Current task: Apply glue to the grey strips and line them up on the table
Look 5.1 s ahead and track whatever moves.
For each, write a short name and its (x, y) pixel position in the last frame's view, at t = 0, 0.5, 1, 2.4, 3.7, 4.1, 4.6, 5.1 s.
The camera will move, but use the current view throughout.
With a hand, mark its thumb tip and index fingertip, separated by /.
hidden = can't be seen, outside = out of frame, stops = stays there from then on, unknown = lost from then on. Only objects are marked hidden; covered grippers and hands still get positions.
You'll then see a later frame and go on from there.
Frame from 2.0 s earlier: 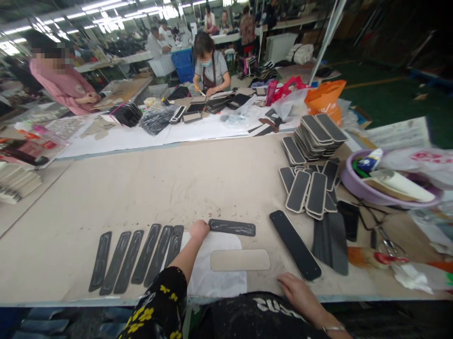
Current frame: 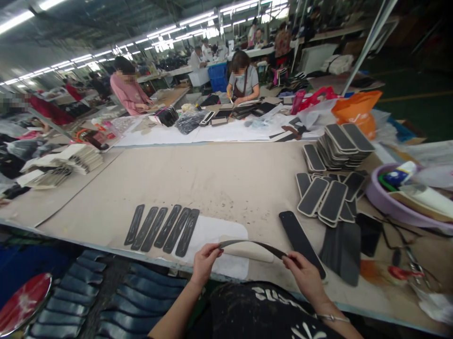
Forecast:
grey glued strip: (252, 242) (244, 249) (246, 247) stops
left hand: (219, 250)/(219, 246) (217, 242)/(217, 239) (219, 240)/(218, 237) (220, 241)/(219, 237) (262, 271)/(269, 256) (250, 266)/(255, 247) (232, 257)/(236, 241) (232, 257)/(236, 241)
right hand: (285, 259)/(285, 258) (271, 253)/(274, 254) (271, 251)/(274, 253) (271, 251)/(273, 251) (272, 251)/(273, 251) (271, 251)/(273, 251) (270, 250)/(273, 251) (241, 265)/(234, 248)

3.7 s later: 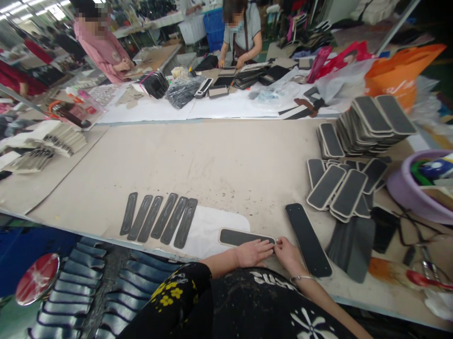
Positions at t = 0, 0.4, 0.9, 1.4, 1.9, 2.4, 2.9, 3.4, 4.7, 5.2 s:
grey glued strip: (246, 239) (248, 242) (248, 242) (250, 244) (252, 248) (247, 242) (246, 242) (250, 241) hidden hidden
beige rounded backing panel: (246, 238) (246, 238) (246, 238) (246, 238) (246, 238) (246, 238) (249, 243) (256, 244) hidden hidden
beige and black rounded backing panel: (308, 239) (308, 239) (308, 239) (308, 239) (308, 239) (308, 239) (308, 239) (308, 239) (308, 239) (269, 223)
left hand: (265, 268)/(272, 253) (252, 262)/(258, 242) (233, 252)/(237, 235) (233, 251)/(237, 234) (232, 250)/(237, 234) (230, 248)/(237, 233) (228, 245)/(233, 238) (241, 233)/(238, 238) (182, 254)/(180, 248) (181, 251)/(181, 256)
right hand: (276, 245)/(276, 244) (274, 245)/(276, 244) (273, 244)/(276, 244) (242, 259)/(235, 242) (260, 256)/(260, 237) (260, 257)/(259, 236) (265, 256)/(263, 235) (282, 255)/(284, 258) unknown

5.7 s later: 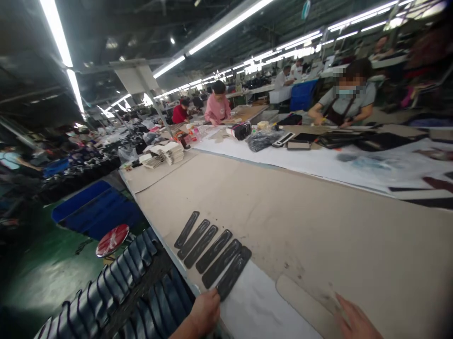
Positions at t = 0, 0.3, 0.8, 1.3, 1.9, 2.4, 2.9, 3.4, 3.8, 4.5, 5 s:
grey glued strip: (234, 273) (238, 279) outside (303, 337) (320, 314) (320, 315) (321, 314) (321, 310) stops
beige and black rounded backing panel: (309, 307) (319, 316) (315, 310) stops
left hand: (216, 307)/(217, 308) (220, 301)/(223, 305) outside (264, 299)/(262, 304) (281, 275)/(280, 281) (283, 280)/(279, 280) (283, 274)/(278, 275) (286, 274)/(281, 274) (286, 272)/(284, 274) stops
right hand: (339, 319)/(333, 302) outside outside/(330, 322) outside outside outside outside outside stops

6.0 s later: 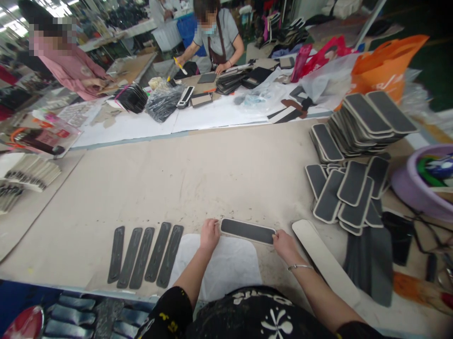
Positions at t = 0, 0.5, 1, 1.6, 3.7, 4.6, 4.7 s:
grey glued strip: (248, 231) (249, 230) (249, 231) (250, 233) (356, 184) stops
beige rounded backing panel: (325, 262) (325, 262) (325, 262) (325, 262) (318, 254) (271, 251) (264, 251)
left hand: (218, 226)/(220, 222) (242, 243)/(238, 224) (241, 243)/(237, 225) (249, 246)/(243, 226) (212, 279)/(212, 272) (158, 297)/(162, 292) (161, 294)/(165, 290)
right hand: (274, 235)/(275, 238) (274, 235)/(276, 238) (242, 247)/(241, 229) (266, 250)/(269, 231) (321, 247)/(332, 233) unknown

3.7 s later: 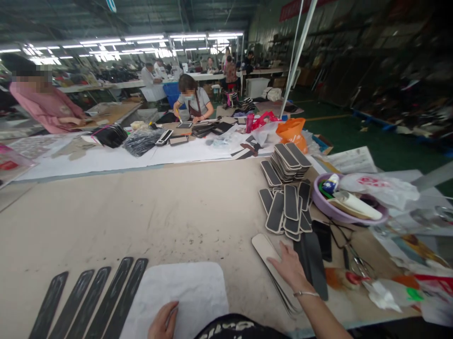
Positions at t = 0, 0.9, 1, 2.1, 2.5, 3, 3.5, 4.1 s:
grey glued strip: (126, 299) (126, 301) (126, 302) (157, 295) (193, 304) (214, 266) (220, 256) (222, 256)
beige rounded backing panel: (273, 265) (235, 271) (229, 271) (219, 257) stops
left hand: (174, 314)/(176, 308) outside outside outside (148, 324)/(150, 328) (184, 267)/(186, 271) (193, 251)/(195, 255) (193, 257)/(194, 254)

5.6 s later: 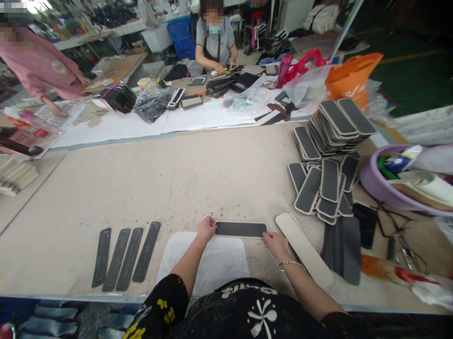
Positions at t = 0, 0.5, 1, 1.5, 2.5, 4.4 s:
left hand: (214, 227)/(214, 224) (214, 228)/(214, 224) (214, 227)/(214, 224) (214, 227)/(214, 224) (224, 240)/(221, 223) (148, 293)/(150, 289)
right hand: (265, 233)/(265, 244) (264, 234)/(265, 243) (251, 243)/(250, 234) (253, 241)/(253, 223) (256, 241)/(258, 223) unknown

